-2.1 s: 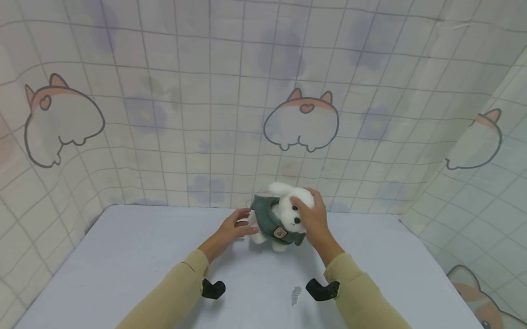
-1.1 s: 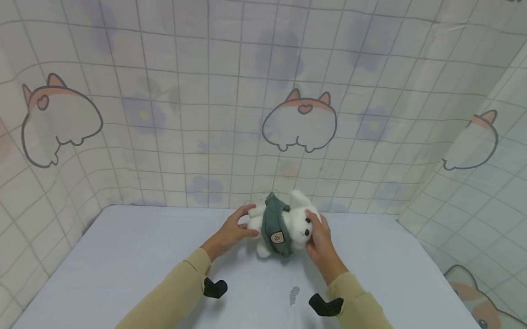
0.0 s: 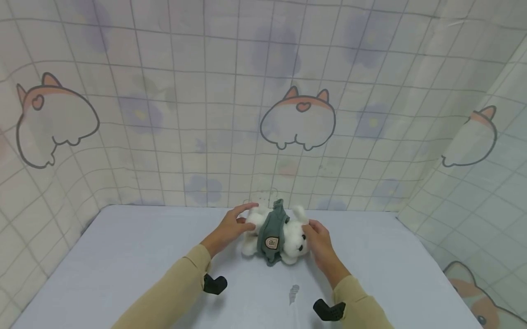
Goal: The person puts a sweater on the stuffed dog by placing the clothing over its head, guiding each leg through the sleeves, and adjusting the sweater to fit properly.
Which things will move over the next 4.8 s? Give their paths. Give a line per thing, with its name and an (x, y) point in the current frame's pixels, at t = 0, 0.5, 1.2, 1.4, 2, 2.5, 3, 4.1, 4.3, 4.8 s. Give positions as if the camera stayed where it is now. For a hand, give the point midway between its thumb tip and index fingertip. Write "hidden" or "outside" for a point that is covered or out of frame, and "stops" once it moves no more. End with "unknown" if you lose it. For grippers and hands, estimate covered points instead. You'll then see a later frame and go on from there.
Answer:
left hand: (256, 213) (256, 213) (255, 214) (255, 214) (256, 213) (256, 213) (259, 217) (272, 216) (272, 217) (263, 211)
right hand: (301, 221) (296, 202) (280, 200) (279, 204) (280, 210) (278, 217) (278, 220) stops

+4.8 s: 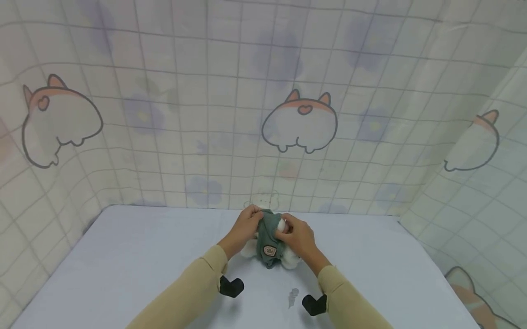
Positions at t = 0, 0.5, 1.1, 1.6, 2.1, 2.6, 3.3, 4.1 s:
white stuffed dog: (274, 239) (273, 239) (274, 239) (275, 234) (284, 230) (271, 240) (263, 244) (255, 245)
small green sweater: (269, 239) (266, 240) (269, 239) (273, 234) (281, 227) (274, 227) (272, 240) (262, 242)
left hand: (264, 213) (253, 220) (252, 220) (247, 217) (253, 219) (256, 215) (256, 216) (250, 218)
right hand: (276, 224) (279, 221) (279, 214) (285, 208) (302, 209) (295, 230) (285, 255) (281, 223)

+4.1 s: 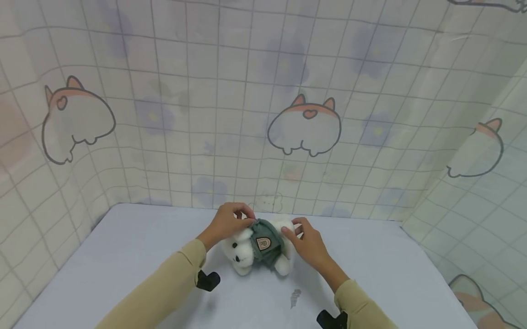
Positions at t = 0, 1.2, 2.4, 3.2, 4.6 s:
left hand: (254, 218) (261, 221) (274, 223) (272, 219) (257, 211)
right hand: (285, 224) (288, 228) (276, 225) (283, 232) (273, 223)

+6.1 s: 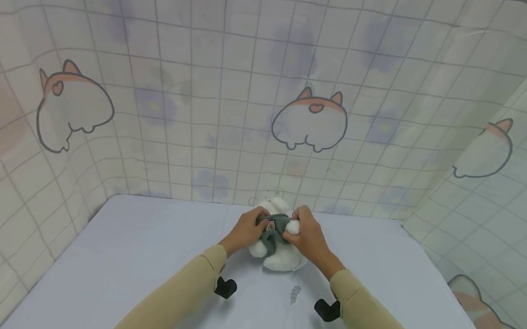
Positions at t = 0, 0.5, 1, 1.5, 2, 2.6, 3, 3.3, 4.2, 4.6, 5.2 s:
left hand: (269, 217) (265, 212) (263, 223) (267, 229) (266, 226) (264, 229) (266, 229) (267, 229) (265, 230) (259, 226) (267, 227)

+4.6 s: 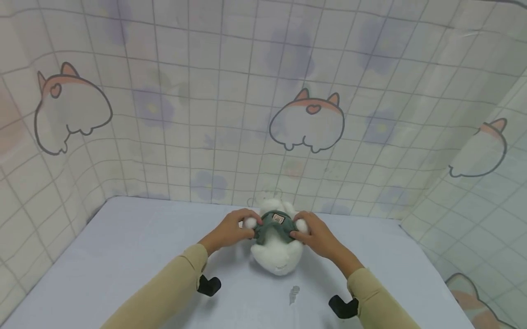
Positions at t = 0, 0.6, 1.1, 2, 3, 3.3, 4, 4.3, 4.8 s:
white stuffed dog: (277, 238) (276, 238) (272, 238) (266, 237) (266, 237) (266, 237) (274, 233) (277, 233) (283, 224)
small green sweater: (276, 226) (275, 227) (270, 228) (260, 231) (265, 225) (268, 224) (272, 223) (274, 225) (277, 221)
left hand: (257, 227) (265, 227) (258, 229) (251, 230) (263, 224) (262, 222) (258, 215) (261, 217) (266, 220)
right hand: (290, 225) (287, 224) (282, 223) (282, 214) (271, 224) (272, 224) (283, 225) (285, 223) (285, 215)

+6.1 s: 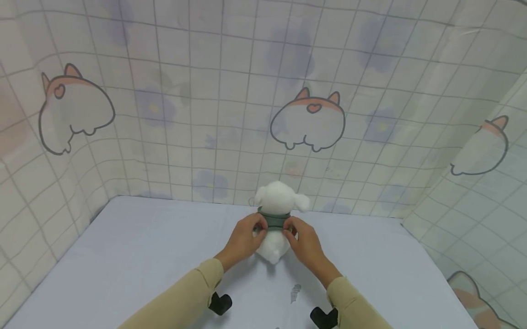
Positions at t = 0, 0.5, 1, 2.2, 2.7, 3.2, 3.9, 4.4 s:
small green sweater: (274, 221) (273, 227) (273, 234) (273, 231) (273, 235) (273, 230) (274, 229) (277, 232)
left hand: (265, 228) (261, 237) (257, 244) (262, 231) (262, 235) (265, 225) (269, 222) (269, 221)
right hand: (282, 229) (285, 240) (283, 251) (283, 234) (280, 239) (283, 228) (282, 235) (295, 230)

